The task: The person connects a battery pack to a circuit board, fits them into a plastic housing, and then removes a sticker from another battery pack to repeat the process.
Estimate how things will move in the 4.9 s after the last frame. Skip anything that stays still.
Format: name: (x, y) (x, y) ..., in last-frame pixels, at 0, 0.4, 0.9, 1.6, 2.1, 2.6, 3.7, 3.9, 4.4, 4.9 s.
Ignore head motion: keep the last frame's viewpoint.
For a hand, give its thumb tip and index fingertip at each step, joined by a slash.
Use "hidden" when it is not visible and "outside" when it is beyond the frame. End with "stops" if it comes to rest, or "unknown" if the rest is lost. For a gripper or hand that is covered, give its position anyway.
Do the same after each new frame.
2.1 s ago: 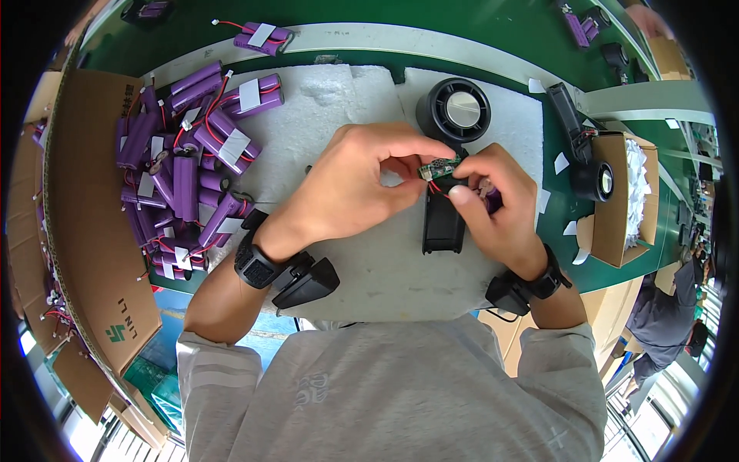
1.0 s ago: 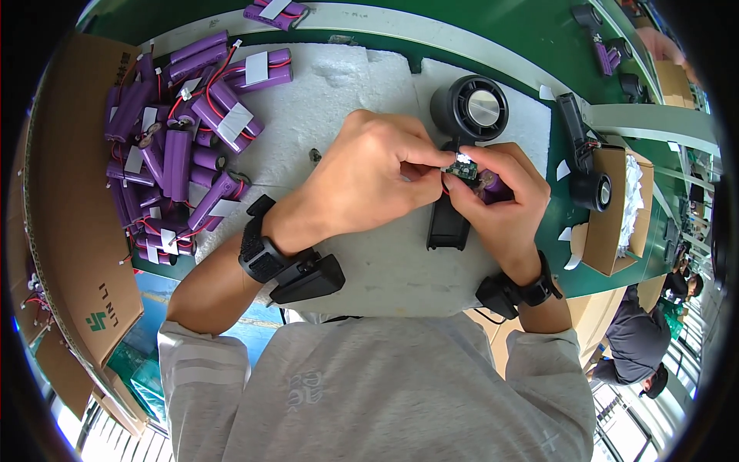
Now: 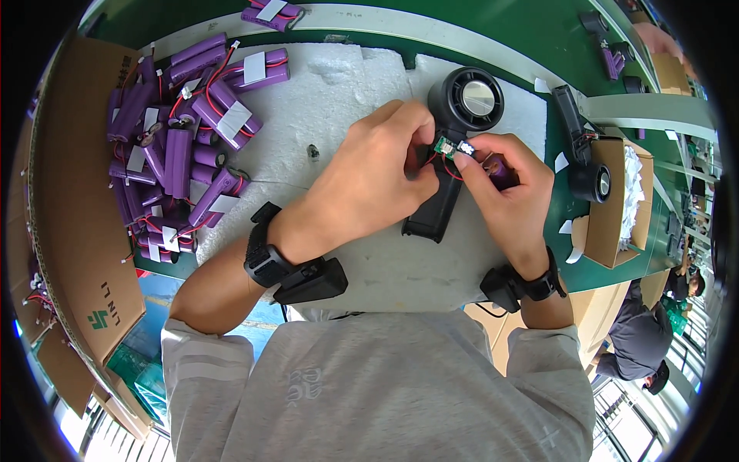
purple battery pack: (499, 171) (494, 167) (489, 175) (478, 177) stops
small green circuit board: (451, 148) (447, 146) (441, 156) (439, 154) (436, 156) (434, 156) (433, 157) (434, 156) (431, 157) (433, 165)
left hand: (424, 167)/(433, 139) (418, 172)/(410, 168) (421, 174)/(425, 138) (413, 170)/(428, 132) (412, 170)/(426, 133) (411, 171)/(424, 134) (406, 157)/(425, 134) (408, 155)/(427, 132) (407, 154)/(424, 135) (405, 159)/(444, 157)
right hand: (462, 158)/(469, 141) (457, 153)/(462, 136) (453, 165)/(455, 144) (448, 161)/(452, 143) (446, 161)/(449, 145) (445, 164)/(448, 145) (444, 166)/(446, 147) (445, 165)/(447, 145) (443, 166)/(446, 146) (442, 176)/(455, 162)

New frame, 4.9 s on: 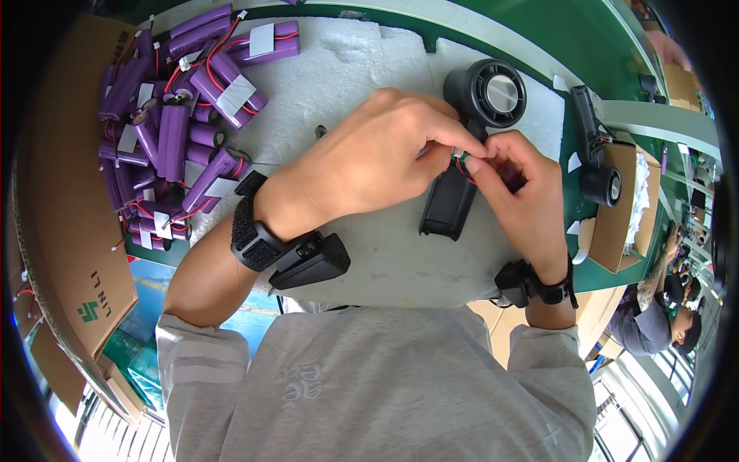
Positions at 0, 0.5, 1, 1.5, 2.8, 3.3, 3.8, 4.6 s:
black handheld fan housing: (476, 129) (453, 85) (457, 75) (454, 78) (446, 88) (442, 87) (442, 90) (431, 95)
purple battery pack: (510, 177) (502, 177) (503, 146) (491, 146) (481, 153) (478, 151) (486, 142) (475, 160)
small green circuit board: (464, 155) (456, 114) (451, 103) (447, 106) (441, 115) (437, 114) (439, 119) (433, 127)
white sticker backing: hidden hidden (512, 157) (506, 150) (500, 155) (497, 151) (539, 135) hidden
left hand: (437, 146)/(479, 147) (424, 126)/(468, 116) (437, 119)/(463, 98) (430, 118)/(458, 102) (423, 130)/(451, 110) (421, 125)/(448, 108) (422, 128)/(447, 109) (418, 135)/(436, 113)
right hand: (471, 168)/(486, 154) (485, 201)/(480, 135) (509, 146)/(507, 127) (510, 165)/(511, 152) (504, 174)/(509, 166) (503, 164)/(510, 160) (545, 142)/(544, 144) (469, 169)/(470, 114)

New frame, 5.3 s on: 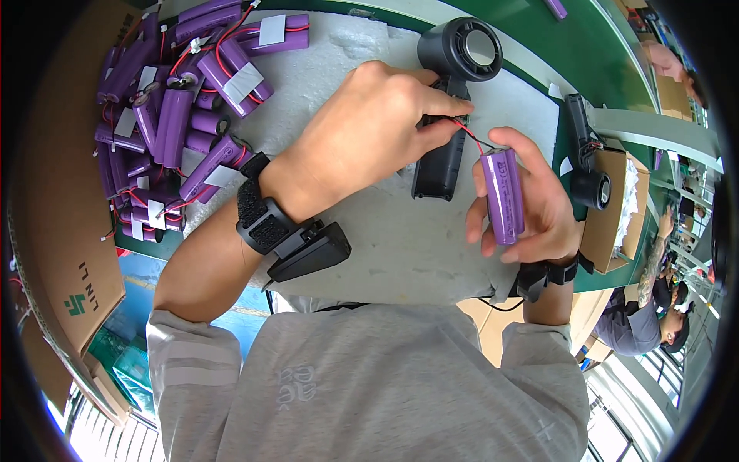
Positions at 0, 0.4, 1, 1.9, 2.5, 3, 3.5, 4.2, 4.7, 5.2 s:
black handheld fan housing: (455, 88) (464, 89) (456, 89) (451, 92) (453, 89) (449, 89) (450, 90) (449, 78) (478, 44) (549, 57)
purple battery pack: (503, 196) (516, 181) (455, 176) (438, 170) (443, 159) (436, 160) (435, 162) (434, 150) (469, 107) (543, 141)
small green circuit board: (458, 119) (460, 119) (463, 118) hidden hidden hidden hidden (441, 105) (471, 77) (511, 103)
left hand: (444, 125)/(460, 106) (456, 122)/(474, 104) (436, 118)/(467, 102) (431, 119)/(459, 106) (434, 114)/(461, 100) (438, 117)/(457, 104) (435, 118)/(454, 104) (428, 144)/(456, 101) (460, 111)/(482, 66) (499, 145)/(519, 97)
right hand: (504, 257)/(479, 128) (518, 243)/(499, 119) (452, 215)/(459, 136) (434, 203)/(448, 139) (434, 203)/(459, 170) (431, 199)/(456, 182) (434, 198)/(455, 179) (432, 191)/(452, 125) (462, 178)/(468, 101) (487, 211)/(514, 112)

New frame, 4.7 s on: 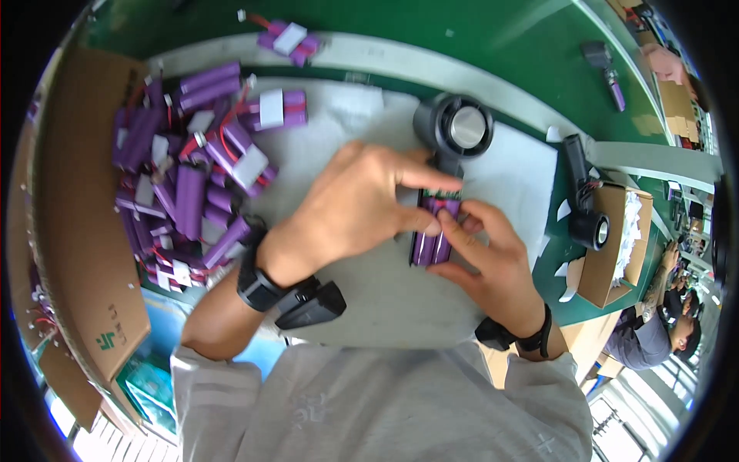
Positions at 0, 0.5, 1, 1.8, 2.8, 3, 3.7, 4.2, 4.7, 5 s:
black handheld fan housing: (448, 164) (497, 200) (464, 211) (622, 124) stops
purple battery pack: (434, 233) (475, 277) (444, 292) (615, 152) stops
small green circuit board: (442, 194) (473, 223) (440, 232) hidden hidden hidden hidden hidden hidden hidden
black handheld fan housing: (583, 194) (583, 194) (583, 194) (583, 194) (583, 194) (583, 194) (575, 163) (449, 173) stops
purple battery pack: (289, 42) (289, 42) (289, 42) (289, 42) (382, 7) (624, 98) (588, 199) (443, 277) (491, 224) (481, 235)
small green circuit board: hidden hidden hidden hidden hidden hidden hidden (395, 228) (421, 227) (427, 228)
left hand: (431, 227)/(452, 182) (458, 262)/(481, 215) (433, 269)/(468, 216) (313, 200)/(294, 165) (381, 191)/(398, 139) (408, 205)/(426, 162) (420, 231)/(439, 206) (430, 246)/(421, 210) (430, 250)/(432, 219) (427, 253)/(440, 217)
right hand: (438, 270)/(440, 213) (448, 308)/(471, 238) (435, 313)/(447, 256) (418, 176)/(424, 118) (365, 36)/(389, 26) (662, 104)/(633, 80) (581, 227)/(598, 202) (437, 295)/(423, 301) (463, 239)/(475, 224) (456, 240)/(467, 230)

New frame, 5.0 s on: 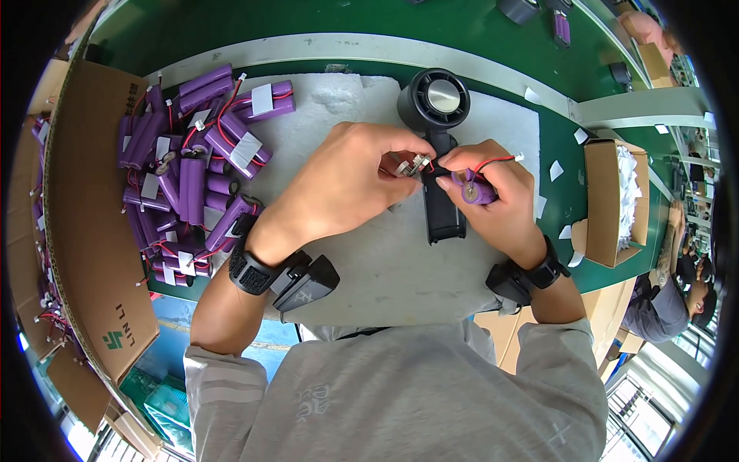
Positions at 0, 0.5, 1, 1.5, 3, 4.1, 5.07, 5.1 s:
purple battery pack: (475, 188) (469, 187) (466, 191) (461, 197) (498, 203) (494, 204) (479, 207) (480, 207)
small green circuit board: (412, 165) (424, 177) (422, 185) (415, 192) (424, 165) (431, 174) stops
left hand: (416, 189)/(424, 154) (424, 204)/(435, 164) (409, 208)/(432, 177) (396, 192)/(421, 190) (427, 182)/(443, 167) (433, 188)/(441, 179) (408, 196)/(433, 174) (408, 196)/(433, 174)
right hand: (444, 178)/(452, 162) (436, 184)/(445, 160) (432, 190)/(444, 155) (430, 192)/(436, 166) (475, 186)/(470, 178) (449, 192)/(450, 184) (437, 202)/(437, 190) (437, 202)/(438, 191)

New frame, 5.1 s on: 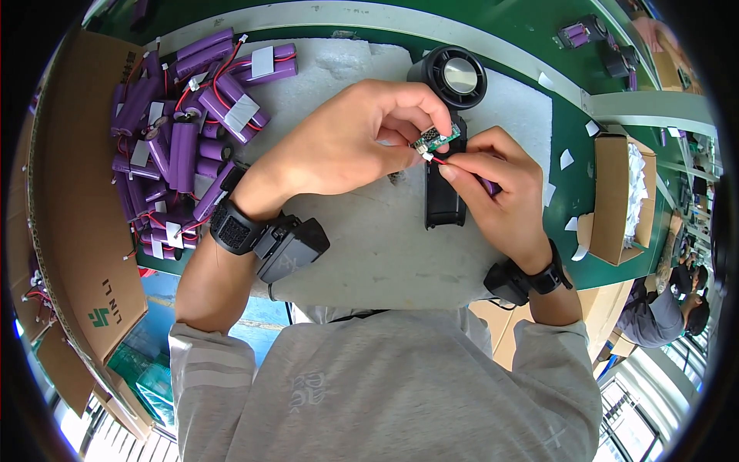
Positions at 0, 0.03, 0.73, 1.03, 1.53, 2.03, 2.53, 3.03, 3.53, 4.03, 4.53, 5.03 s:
purple battery pack: (490, 184) (490, 184) (488, 184) (487, 185) (490, 182) (489, 178) (493, 170) (495, 170) (504, 165) (499, 164) stops
small green circuit board: (436, 139) (437, 139) (438, 138) (442, 136) (449, 140) (450, 138) (458, 137) (459, 141) (453, 142) (450, 141) (450, 142) (456, 147)
left hand: (414, 162)/(443, 137) (414, 162)/(444, 137) (425, 162)/(447, 134) (422, 156)/(455, 125) (428, 158)/(454, 125) (425, 152)/(437, 129) (431, 149)/(444, 129) (430, 153)/(444, 135) (430, 152)/(440, 128) (422, 149)/(438, 132) (424, 148)/(446, 131) (428, 147)/(465, 136)
right hand: (446, 172)/(447, 158) (446, 171)/(447, 159) (448, 169)/(451, 160) (447, 168)/(449, 158) (455, 150)/(466, 127) (449, 151)/(464, 124) (450, 147)/(464, 119) (453, 151)/(464, 123) (463, 152)/(467, 130) (459, 149)/(462, 129) (459, 150)/(461, 129) (461, 152)/(477, 136)

